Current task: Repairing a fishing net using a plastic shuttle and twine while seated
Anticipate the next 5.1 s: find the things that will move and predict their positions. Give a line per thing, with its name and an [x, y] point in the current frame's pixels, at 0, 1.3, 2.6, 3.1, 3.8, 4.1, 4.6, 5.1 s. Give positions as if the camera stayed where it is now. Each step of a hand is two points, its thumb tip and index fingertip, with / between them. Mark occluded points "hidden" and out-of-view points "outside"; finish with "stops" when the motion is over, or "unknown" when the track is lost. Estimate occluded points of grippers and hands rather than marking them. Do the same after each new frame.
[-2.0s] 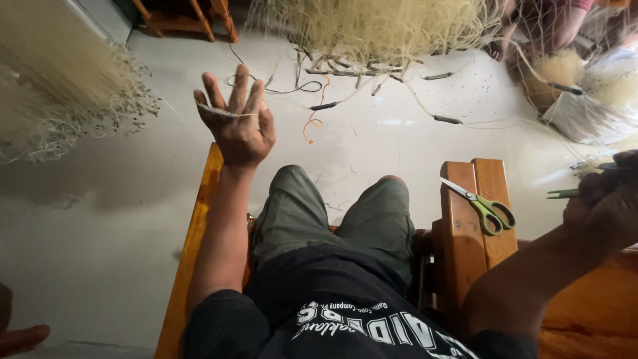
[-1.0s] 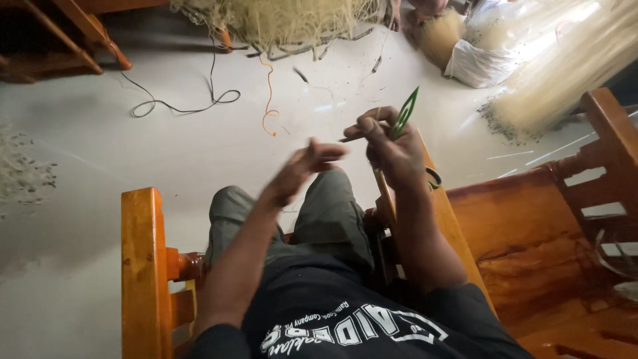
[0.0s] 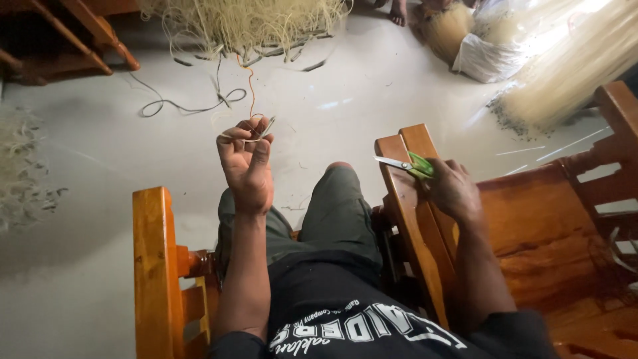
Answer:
green plastic netting shuttle: [423, 167] [349, 173] [363, 167] [416, 161] [399, 134] [383, 141] [429, 120] [518, 139]
green-handled scissors: [412, 169] [329, 159] [343, 152] [398, 165] [406, 172] stops
fishing net cord with lead sinkers: [265, 130] [283, 157] [275, 164] [212, 162] [288, 141] [326, 140] [273, 133] [269, 133]
left hand: [264, 142]/[247, 138] [290, 161]/[271, 163] [286, 163]/[270, 161] [187, 168]/[186, 168] [318, 196]/[289, 158] [351, 197]/[321, 159] [314, 186]/[280, 158] [307, 188]/[278, 161]
right hand: [423, 185]/[423, 164] [340, 169]/[343, 147] [350, 159]/[354, 138] [416, 173]/[406, 155] [398, 144]/[393, 143] [398, 137]/[374, 131] [442, 117]/[421, 113] [541, 130]/[523, 113]

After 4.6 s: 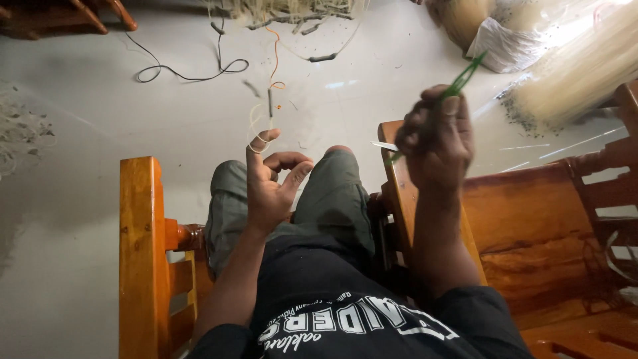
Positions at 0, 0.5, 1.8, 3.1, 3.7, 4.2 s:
green plastic netting shuttle: [441, 103] [538, 130] [469, 137] [361, 140] [327, 123] [320, 129]
fishing net cord with lead sinkers: [270, 104] [266, 104] [262, 111] [285, 128] [285, 131] [272, 139]
left hand: [311, 165]/[277, 132] [303, 167]/[273, 135] [303, 172]/[273, 140] [265, 151]/[252, 154] [278, 151]/[261, 164] [273, 158]/[257, 171]
right hand: [456, 100]/[433, 94] [565, 122]/[548, 101] [494, 137]/[474, 123] [320, 144]/[320, 141] [290, 137]/[287, 141] [286, 143]/[287, 149]

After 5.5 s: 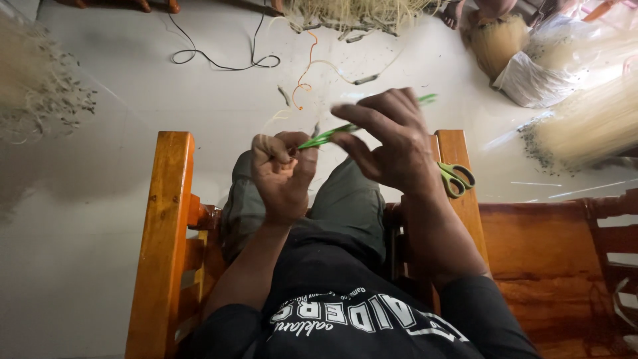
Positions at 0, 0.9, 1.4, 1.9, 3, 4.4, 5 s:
green plastic netting shuttle: [361, 124] [327, 156] [326, 133] [445, 176] [329, 162] hidden hidden
fishing net cord with lead sinkers: [315, 131] [307, 122] [307, 124] [284, 107] [280, 114] [258, 118] [269, 115]
left hand: [315, 146]/[288, 160] [301, 132]/[273, 146] [311, 140]/[283, 160] [286, 119]/[262, 138] [272, 120]/[242, 135] [240, 133]/[217, 139] [248, 133]/[229, 136]
right hand: [327, 138]/[332, 115] [336, 161]/[326, 156] [325, 144]/[327, 113] [425, 185]/[412, 169] [320, 165]/[327, 174] [411, 323]/[370, 312] unknown

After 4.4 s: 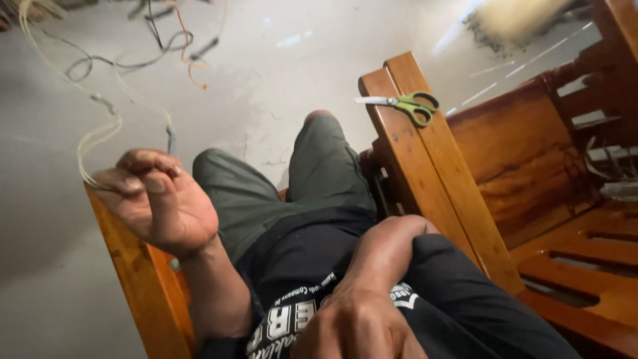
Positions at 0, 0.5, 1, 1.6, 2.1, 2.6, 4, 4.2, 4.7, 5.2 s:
green plastic netting shuttle: hidden hidden [370, 301] [288, 246] [263, 170] [199, 121] [270, 183] [264, 196] [268, 119] [228, 110]
fishing net cord with lead sinkers: [171, 142] [184, 132] [159, 135] [140, 135] [136, 137] [101, 148] [162, 109] [153, 108] [166, 137] [178, 157]
left hand: [157, 172]/[134, 187] [167, 167]/[148, 176] [163, 163]/[137, 182] [111, 165]/[125, 176] [107, 158]/[122, 169] [128, 154]/[131, 183] [159, 115]/[129, 152] [155, 112]/[129, 154] [159, 151]/[126, 163] [164, 170]/[135, 177]

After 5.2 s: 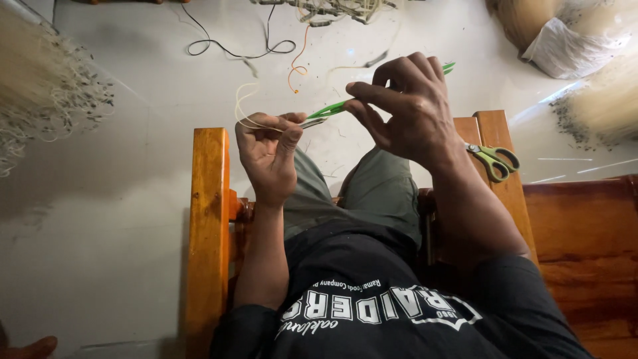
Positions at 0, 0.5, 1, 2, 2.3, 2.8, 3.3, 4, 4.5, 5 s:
green plastic netting shuttle: [364, 99] [354, 108] [344, 163] [352, 236] [358, 248] [370, 105] [324, 113] [365, 147] [406, 103] [440, 175]
fishing net cord with lead sinkers: [311, 123] [325, 141] [354, 127] [304, 109] [297, 116] [281, 125] [279, 119] [305, 114] [309, 120] [305, 129]
left hand: [297, 129]/[275, 127] [290, 145]/[309, 115] [330, 130]/[329, 129] [295, 118]/[286, 116] [293, 124]/[279, 122] [261, 114]/[266, 123] [276, 118]/[283, 120] [298, 123]/[293, 123] [302, 131]/[298, 130] [304, 137]/[292, 136]
right hand: [343, 105]/[349, 91] [343, 146]/[347, 105] [329, 150]/[334, 153] [339, 231]/[327, 222] [353, 249]/[332, 226] [345, 119]/[345, 96] [323, 121]/[319, 83] [360, 162]/[361, 148] [350, 112]/[329, 105] [350, 181]/[324, 166]

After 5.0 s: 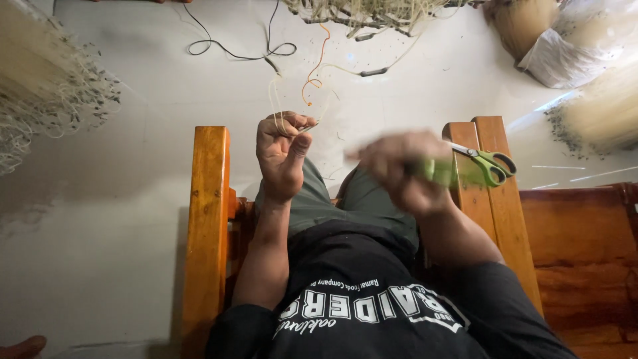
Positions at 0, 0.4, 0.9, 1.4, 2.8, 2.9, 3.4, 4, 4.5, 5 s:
green plastic netting shuttle: [444, 172] [375, 199] [371, 106] [372, 177] [374, 128] [373, 118] [329, 135] [381, 152] [383, 211] [376, 111]
fishing net cord with lead sinkers: [308, 127] [305, 123] [311, 136] [347, 100] [311, 120] [312, 120] [328, 112] [311, 102] [325, 110] [323, 117]
left hand: [307, 135]/[294, 134] [293, 129]/[290, 131] [294, 118]/[300, 133] [335, 104]/[336, 112] [297, 101]/[298, 115] [297, 103]/[298, 116] [325, 126]/[325, 125] [305, 105]/[300, 112] [331, 115]/[313, 117] [314, 101]/[312, 114]
right hand: [355, 176]/[329, 162] [384, 225]/[365, 185] [360, 107]/[360, 93] [375, 144]/[378, 129] [378, 128]/[378, 117] [373, 117]/[377, 107] [329, 138]/[333, 114] [370, 170]/[370, 158] [364, 218]/[352, 205] [380, 110]/[383, 99]

